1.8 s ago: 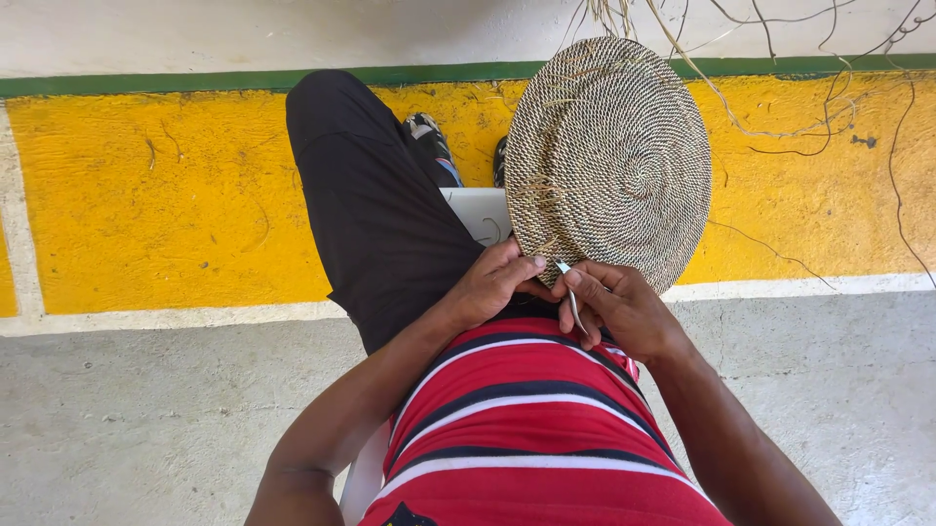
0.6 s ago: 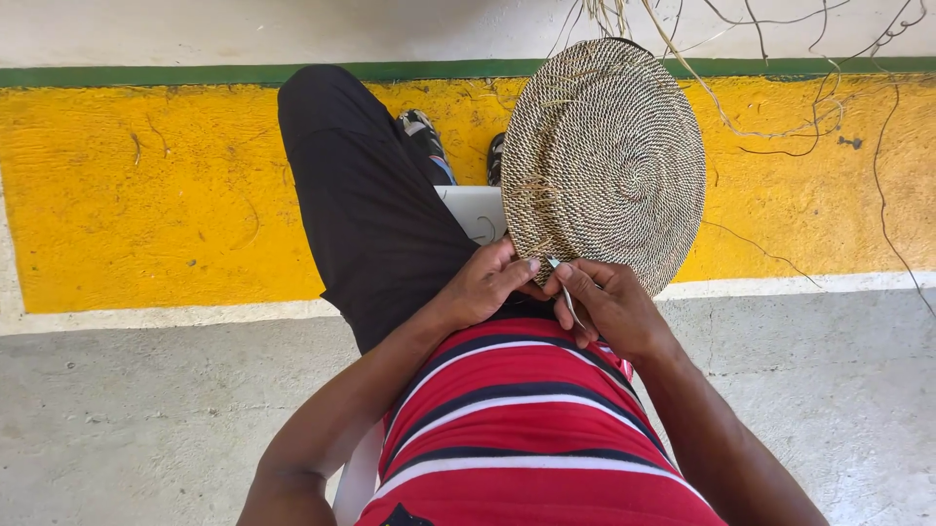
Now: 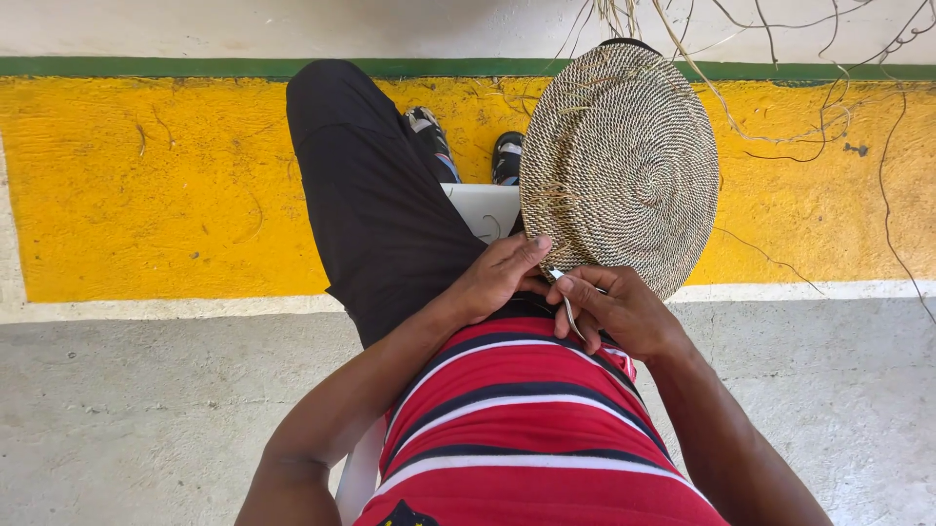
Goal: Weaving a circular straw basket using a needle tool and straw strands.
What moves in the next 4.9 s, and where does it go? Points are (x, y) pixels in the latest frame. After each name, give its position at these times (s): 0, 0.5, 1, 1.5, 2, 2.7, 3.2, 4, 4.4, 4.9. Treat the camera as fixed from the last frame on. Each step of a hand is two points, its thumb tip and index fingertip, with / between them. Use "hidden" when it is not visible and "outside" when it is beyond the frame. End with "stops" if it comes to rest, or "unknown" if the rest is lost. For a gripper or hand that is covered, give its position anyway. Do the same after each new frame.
left hand: (540, 236)/(564, 256) (546, 239)/(563, 258) (558, 251)/(566, 259) (542, 231)/(567, 254) (544, 234)/(569, 257) (539, 233)/(563, 250) (543, 237)/(562, 255) (550, 247)/(559, 260) (538, 232)/(554, 252) (540, 235)/(554, 254)

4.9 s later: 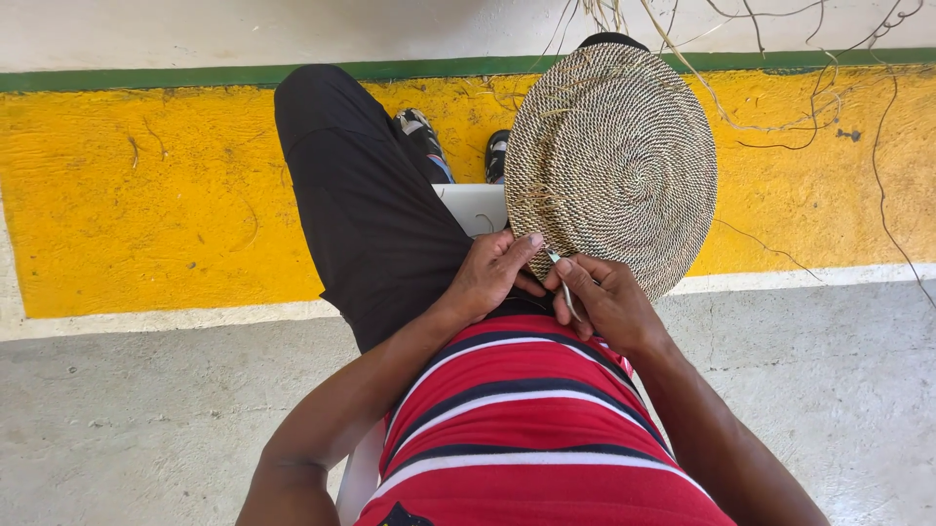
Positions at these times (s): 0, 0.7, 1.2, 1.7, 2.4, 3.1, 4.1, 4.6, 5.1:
round woven straw basket: (611, 171) (612, 174) (608, 178) (599, 148) stops
small metal clipper tool: (563, 276) (577, 274) (623, 262) (570, 285) (569, 287) (570, 286) (573, 285) stops
left hand: (536, 233)/(550, 252) (537, 230)/(550, 239) (534, 172)/(550, 176) (537, 222)/(550, 216) (537, 226)/(550, 218) (555, 251)/(546, 223) (542, 231)/(548, 222) (554, 247)/(545, 227) (542, 231)/(547, 224)
right hand: (562, 262)/(549, 290) (582, 257)/(570, 287) (628, 249)/(610, 267) (567, 273)/(561, 297) (564, 275)/(559, 301) (568, 268)/(564, 302) (570, 270)/(566, 298) (570, 268)/(566, 300) (571, 266)/(562, 292)

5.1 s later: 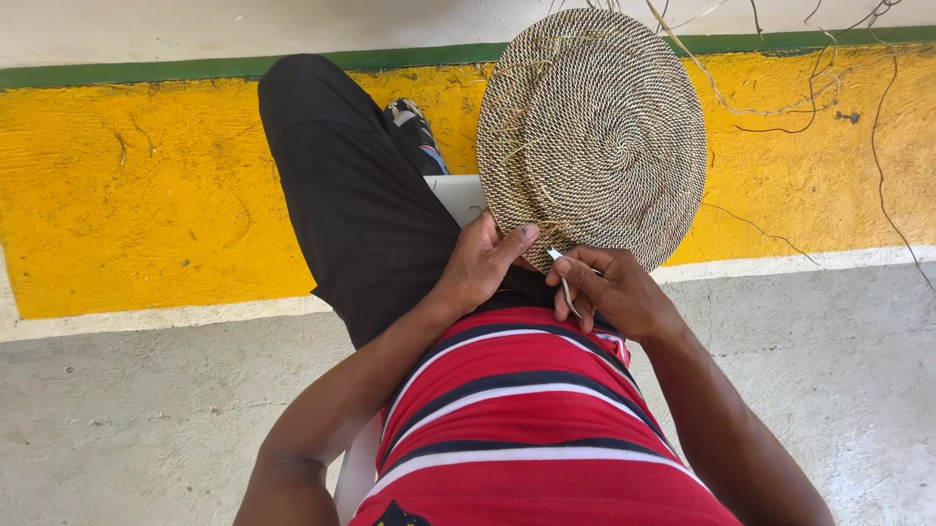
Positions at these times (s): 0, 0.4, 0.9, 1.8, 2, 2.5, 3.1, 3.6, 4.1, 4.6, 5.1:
left hand: (530, 225)/(536, 218) (531, 226)/(537, 215) (528, 223)/(541, 220) (535, 232)/(545, 221) (547, 249)/(544, 228) (528, 224)/(545, 226) (532, 226)/(545, 229) (546, 244)/(541, 229) (529, 222)/(544, 227) (534, 228)/(541, 230) (544, 240)/(543, 230)

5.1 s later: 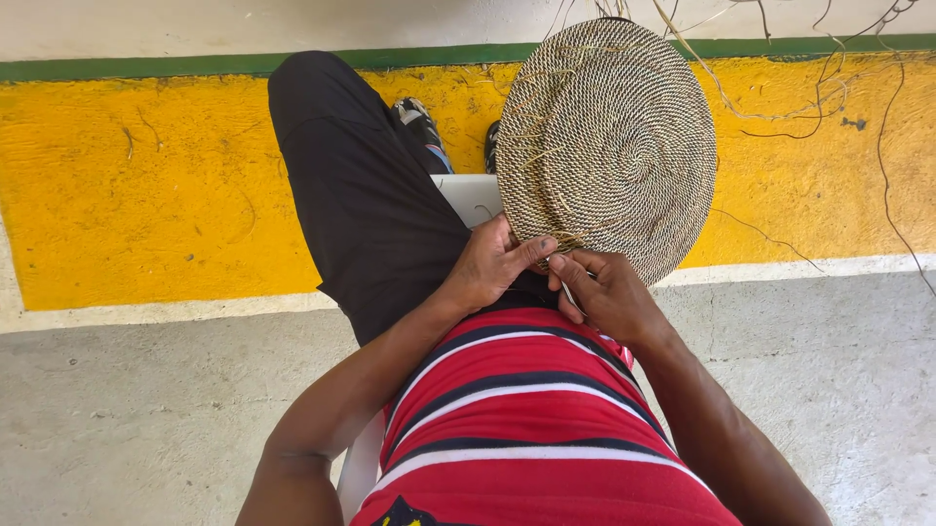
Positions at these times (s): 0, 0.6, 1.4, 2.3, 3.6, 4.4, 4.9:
left hand: (550, 241)/(550, 231) (532, 223)/(548, 230) (545, 239)/(547, 233) (527, 219)/(540, 215) (554, 237)/(537, 204) (542, 234)/(537, 208) (556, 239)/(541, 210)
right hand: (555, 260)/(556, 296) (558, 264)/(550, 291) (554, 255)/(555, 292) (573, 263)/(560, 287) stops

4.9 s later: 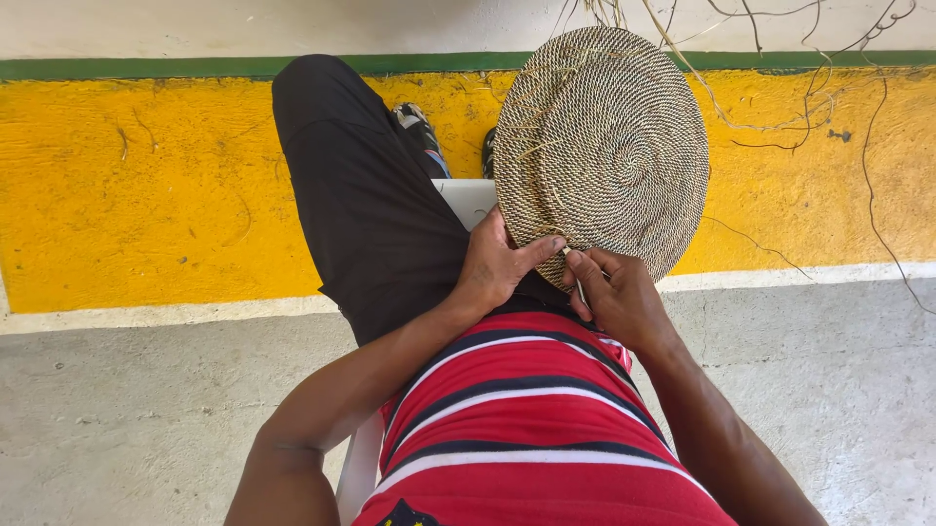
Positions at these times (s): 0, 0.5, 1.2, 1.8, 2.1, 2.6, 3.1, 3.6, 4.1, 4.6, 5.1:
left hand: (559, 239)/(544, 211) (539, 246)/(537, 207) (543, 239)/(536, 221) (548, 233)/(541, 227) (545, 235)/(540, 227) (546, 235)/(542, 227) (552, 239)/(546, 232) (547, 237)/(544, 232) (532, 230)/(541, 247) stops
right hand: (572, 257)/(566, 287) (570, 263)/(560, 286) (564, 256)/(557, 285) (569, 257)/(558, 280) (570, 258)/(557, 280) (574, 256)/(567, 285) (567, 257)/(562, 287) (573, 267)/(563, 292) (555, 261)/(546, 285) stops

